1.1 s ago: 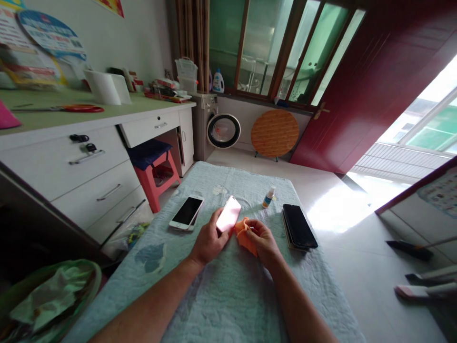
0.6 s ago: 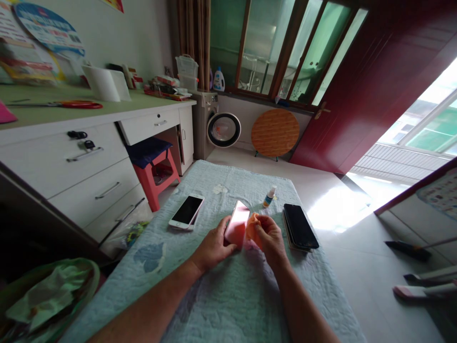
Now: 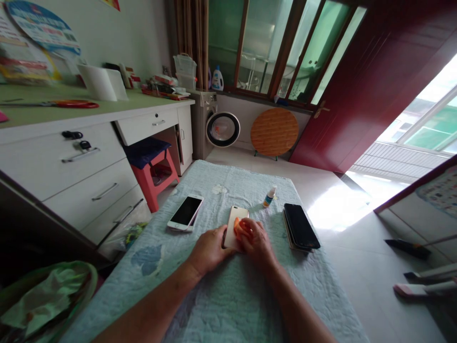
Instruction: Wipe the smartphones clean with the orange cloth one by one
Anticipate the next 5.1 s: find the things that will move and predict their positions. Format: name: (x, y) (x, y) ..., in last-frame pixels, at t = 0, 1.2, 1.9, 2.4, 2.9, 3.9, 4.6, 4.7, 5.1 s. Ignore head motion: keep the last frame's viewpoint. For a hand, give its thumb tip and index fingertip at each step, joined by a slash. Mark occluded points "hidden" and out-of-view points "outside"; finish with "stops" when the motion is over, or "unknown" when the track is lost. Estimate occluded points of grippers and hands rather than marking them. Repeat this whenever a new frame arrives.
orange cloth: (241, 229) (235, 236) (248, 230) (246, 255) (247, 239) (250, 236) (256, 228) (256, 226) (234, 229)
right hand: (243, 236)/(240, 225) (237, 244)/(232, 248) (246, 230)/(246, 231) (250, 261)/(247, 267) (248, 230)/(251, 231) (251, 229)/(249, 232) (257, 223)/(255, 225) (258, 221)/(256, 221) (237, 239)/(228, 231)

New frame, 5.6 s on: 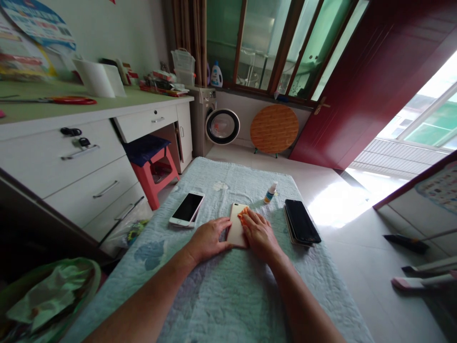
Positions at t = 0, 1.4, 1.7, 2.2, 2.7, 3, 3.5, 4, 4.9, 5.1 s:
orange cloth: (244, 215) (248, 214) (250, 224) (253, 245) (241, 230) (245, 215) (242, 205) (237, 207) (234, 201) (235, 202)
right hand: (244, 225)/(239, 216) (247, 220)/(248, 210) (251, 224)/(250, 230) (255, 250)/(257, 261) (244, 232)/(238, 232) (245, 217)/(242, 217) (243, 209)/(239, 210) (235, 210)/(233, 209) (235, 202)/(233, 204) (235, 201)/(234, 204)

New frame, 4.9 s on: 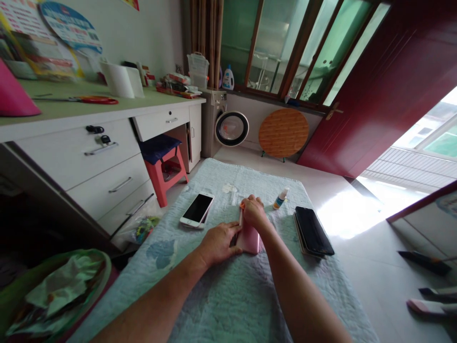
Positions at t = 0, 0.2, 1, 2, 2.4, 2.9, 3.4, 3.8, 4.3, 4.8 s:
orange cloth: (243, 205) (244, 205) (244, 206) (241, 213) (248, 207) (242, 209) (249, 210) (244, 209) (255, 212) (243, 206)
right hand: (244, 206)/(242, 208) (244, 205)/(243, 207) (246, 206)/(244, 208) (241, 218)/(237, 219) (248, 208)/(246, 210) (242, 213)/(239, 214) (251, 213)/(248, 215) (244, 211)/(241, 212) (256, 212)/(254, 216) (241, 211)/(238, 211)

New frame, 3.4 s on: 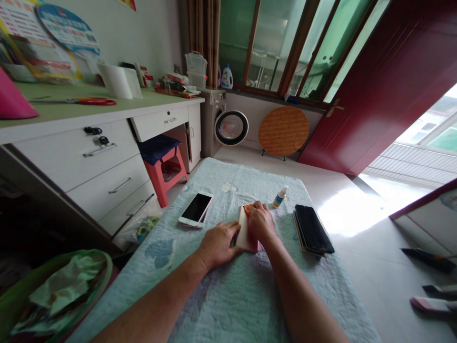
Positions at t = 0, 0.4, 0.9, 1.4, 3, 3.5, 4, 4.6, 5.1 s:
orange cloth: (248, 209) (243, 207) (254, 211) (242, 205) hidden hidden (239, 230) (241, 208) (240, 208)
left hand: (244, 249)/(245, 230) (244, 248)/(247, 228) (244, 249)/(245, 230) (243, 249)/(247, 228) (245, 248)/(239, 215) (240, 250)/(239, 217) (241, 249)/(239, 218) (243, 250)/(241, 226) (244, 249)/(241, 225)
right hand: (250, 212)/(247, 214) (243, 210)/(241, 211) (255, 211)/(253, 215) (240, 210)/(237, 210) (239, 220)/(234, 223) (241, 237)/(229, 243) (242, 230)/(232, 235) (242, 211)/(237, 209) (239, 211)/(236, 211)

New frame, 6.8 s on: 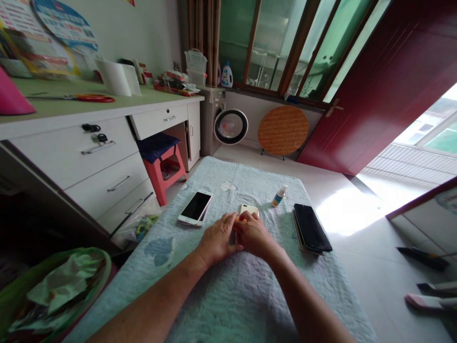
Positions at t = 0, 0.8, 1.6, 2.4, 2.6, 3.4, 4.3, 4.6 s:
left hand: (241, 246)/(238, 214) (232, 249)/(244, 226) (234, 240)/(245, 227) stops
right hand: (237, 233)/(234, 233) (237, 250)/(231, 253) (247, 248)/(247, 243) (244, 247)/(246, 245) (252, 248)/(253, 247) (239, 245)/(244, 244) stops

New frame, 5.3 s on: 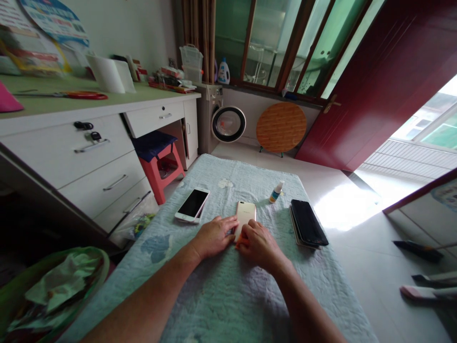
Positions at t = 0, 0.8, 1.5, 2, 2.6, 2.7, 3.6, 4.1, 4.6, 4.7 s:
orange cloth: (241, 243) (242, 242) (248, 245) (253, 247) (254, 241) (253, 240) (255, 217) (253, 240) (258, 235) (257, 229)
right hand: (240, 244)/(244, 242) (242, 241)/(247, 242) (246, 243)/(250, 242) (254, 247)/(254, 244) (251, 238)/(250, 238) (251, 235)/(251, 237) (256, 209)/(256, 214) (255, 235)/(256, 242) (258, 225)/(257, 233) (259, 220)/(257, 227)

